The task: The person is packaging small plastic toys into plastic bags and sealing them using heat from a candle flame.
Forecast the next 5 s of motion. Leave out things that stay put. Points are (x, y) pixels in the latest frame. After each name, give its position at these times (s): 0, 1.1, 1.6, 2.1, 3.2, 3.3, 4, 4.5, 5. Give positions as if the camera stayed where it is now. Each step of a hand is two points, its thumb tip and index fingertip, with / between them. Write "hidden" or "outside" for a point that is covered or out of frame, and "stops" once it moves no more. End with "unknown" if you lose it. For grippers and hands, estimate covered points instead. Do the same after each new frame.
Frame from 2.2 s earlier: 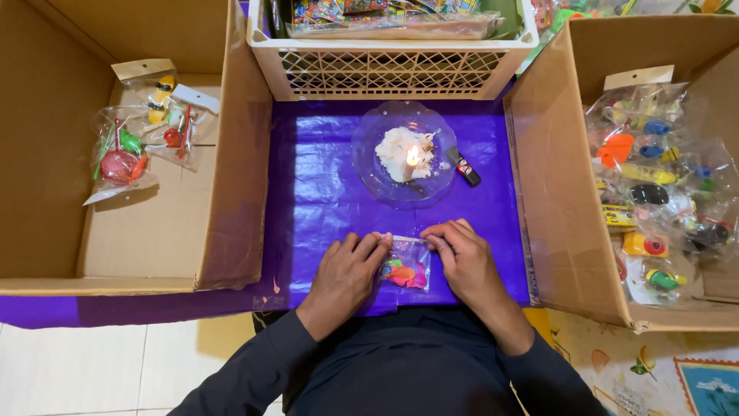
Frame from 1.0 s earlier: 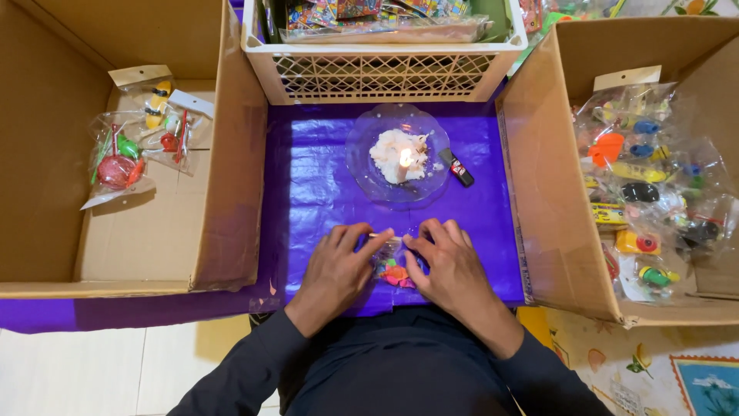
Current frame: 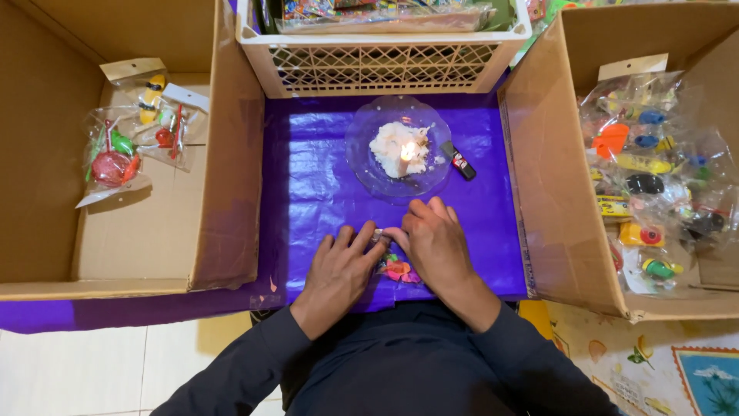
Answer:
small clear plastic bag of colorful toys: (397, 262) (397, 261) (400, 259) (398, 259) (397, 257) (399, 258) (382, 254) stops
left hand: (371, 258)/(384, 246) (367, 251)/(381, 235) (387, 235)/(380, 231) (398, 233)/(398, 230) (388, 234)/(383, 228) (389, 238)/(387, 229) (391, 240)/(393, 231) stops
right hand: (388, 235)/(409, 237) (438, 246)/(423, 242) (416, 241)/(423, 235) (416, 239)/(413, 234) (408, 236)/(407, 232) (407, 239)/(407, 232) (397, 235)/(396, 231) (405, 234)/(398, 231) (406, 237)/(398, 231)

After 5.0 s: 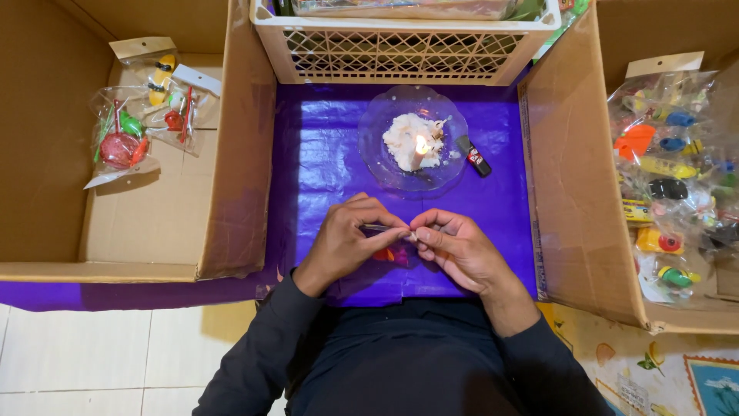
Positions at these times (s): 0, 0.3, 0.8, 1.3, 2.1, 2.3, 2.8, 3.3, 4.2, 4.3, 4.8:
small clear plastic bag of colorful toys: (390, 250) (391, 249) (402, 236) (401, 239) (410, 224) (411, 225) (412, 231) (413, 236) (405, 235) stops
left hand: (407, 234)/(408, 229) (404, 232)/(406, 227) (398, 228)/(399, 220) (404, 226)/(403, 222) (411, 207)/(410, 201) (408, 213)/(407, 204) (410, 219)/(406, 209) (415, 225)/(410, 213) (404, 219)/(405, 207) stops
right hand: (419, 233)/(410, 226) (405, 235)/(404, 225) (421, 220)/(423, 222) (412, 221)/(413, 225) (418, 203)/(417, 200) (414, 204)/(416, 204) (410, 210)/(413, 212) (410, 213)/(413, 212) (409, 212)/(409, 207) (417, 208)/(412, 201) (418, 208)/(417, 205)

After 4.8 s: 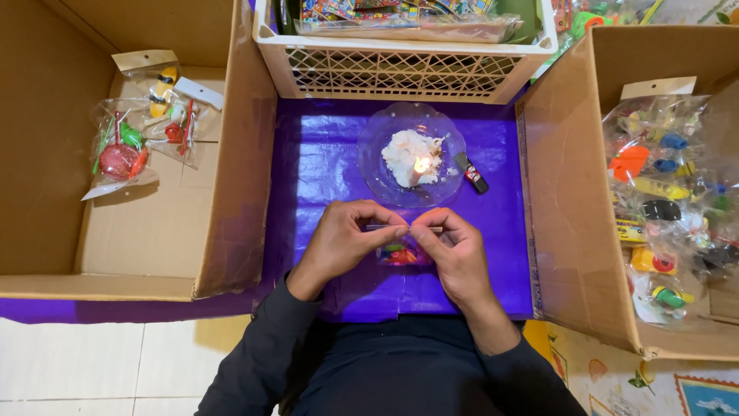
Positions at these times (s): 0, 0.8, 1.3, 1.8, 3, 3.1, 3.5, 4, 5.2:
small clear plastic bag of colorful toys: (403, 248) (413, 235) (413, 227) (400, 217) (394, 207) (392, 206) (391, 205) (399, 203) (420, 200)
left hand: (405, 235)/(404, 224) (394, 222)/(393, 214) (387, 207)/(386, 201) (387, 197)/(380, 179) (371, 183)/(369, 182) (369, 182)/(368, 183) (362, 179)/(363, 184) (370, 180)/(370, 185) (391, 172)/(392, 179)
right hand: (416, 227)/(415, 224) (433, 215)/(437, 220) (446, 209)/(448, 214) (431, 200)/(432, 200) (426, 180)/(429, 186) (423, 180)/(428, 186) (420, 179)/(425, 185) (430, 172)/(433, 181) (446, 169)/(444, 184)

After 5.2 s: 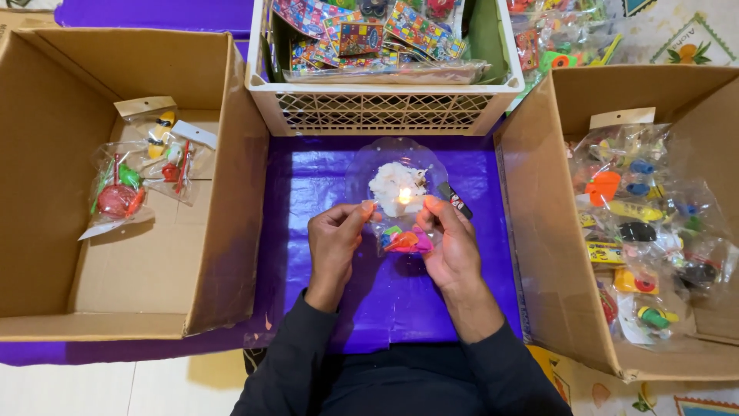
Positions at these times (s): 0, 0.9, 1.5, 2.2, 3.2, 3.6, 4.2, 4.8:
small clear plastic bag of colorful toys: (404, 230) (402, 228) (427, 230) (410, 262) (412, 249) (423, 243) (423, 244) (412, 239)
left hand: (375, 205)/(376, 211) (369, 202)/(372, 206) (405, 200)/(400, 203) (392, 237)/(394, 238) (404, 220)/(402, 217) (410, 207)/(407, 209) (408, 209)/(404, 211) (399, 203)/(394, 211)
right hand: (428, 200)/(427, 213) (427, 198)/(425, 213) (456, 202)/(455, 214) (429, 238)/(427, 242) (428, 224)/(428, 227) (449, 220)/(448, 226) (455, 224)/(453, 234) (445, 220)/(443, 230)

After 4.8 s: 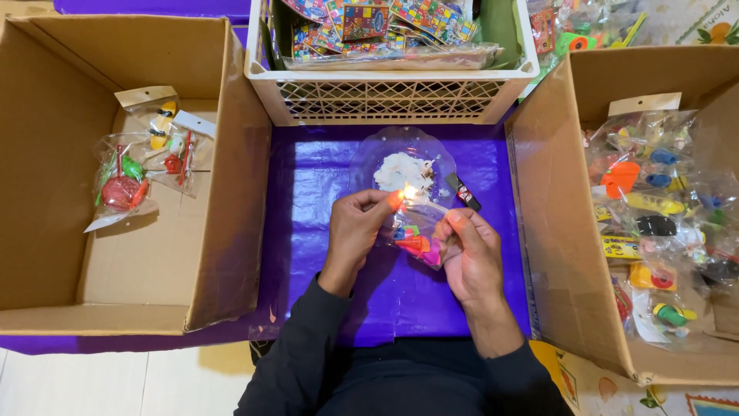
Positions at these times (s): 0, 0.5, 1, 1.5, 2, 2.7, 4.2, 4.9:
small clear plastic bag of colorful toys: (418, 233) (431, 236) (401, 227) (417, 228) (401, 223) (417, 249) (403, 260) (394, 251)
left hand: (405, 196)/(400, 204) (420, 199)/(414, 207) (380, 192)/(381, 196) (403, 190)/(401, 191) (381, 186)/(381, 187) (413, 241)/(414, 229) (405, 242)/(399, 235) (375, 239)/(368, 238)
right hand: (453, 213)/(450, 223) (470, 216)/(467, 226) (435, 201)/(433, 208) (452, 204)/(451, 211) (433, 197)/(432, 205) (421, 240)/(424, 238) (412, 243)/(419, 254) (456, 249)/(454, 246)

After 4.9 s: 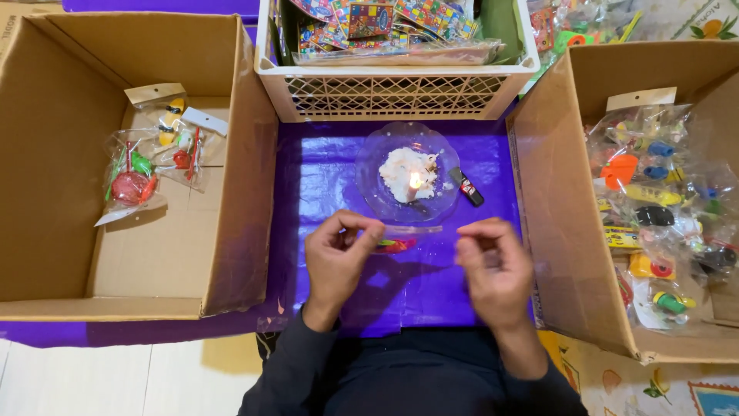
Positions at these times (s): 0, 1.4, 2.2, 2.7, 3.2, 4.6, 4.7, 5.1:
small clear plastic bag of colorful toys: (402, 239) (434, 259) (418, 237) (434, 232) (434, 229) (417, 217) (411, 216) (381, 213)
left hand: (383, 227)/(376, 226) (411, 237)/(410, 242) (405, 209)/(407, 208) (424, 198)/(422, 201) (420, 195)/(419, 207) (403, 186)/(402, 193) (397, 184)/(398, 192) (358, 183)/(361, 187)
right hand: (462, 236)/(460, 233) (457, 236)/(448, 237) (436, 218)/(432, 214) (467, 211)/(466, 221) (474, 213)/(474, 223) (460, 201)/(454, 206) (454, 198)/(449, 203) (421, 195)/(423, 200)

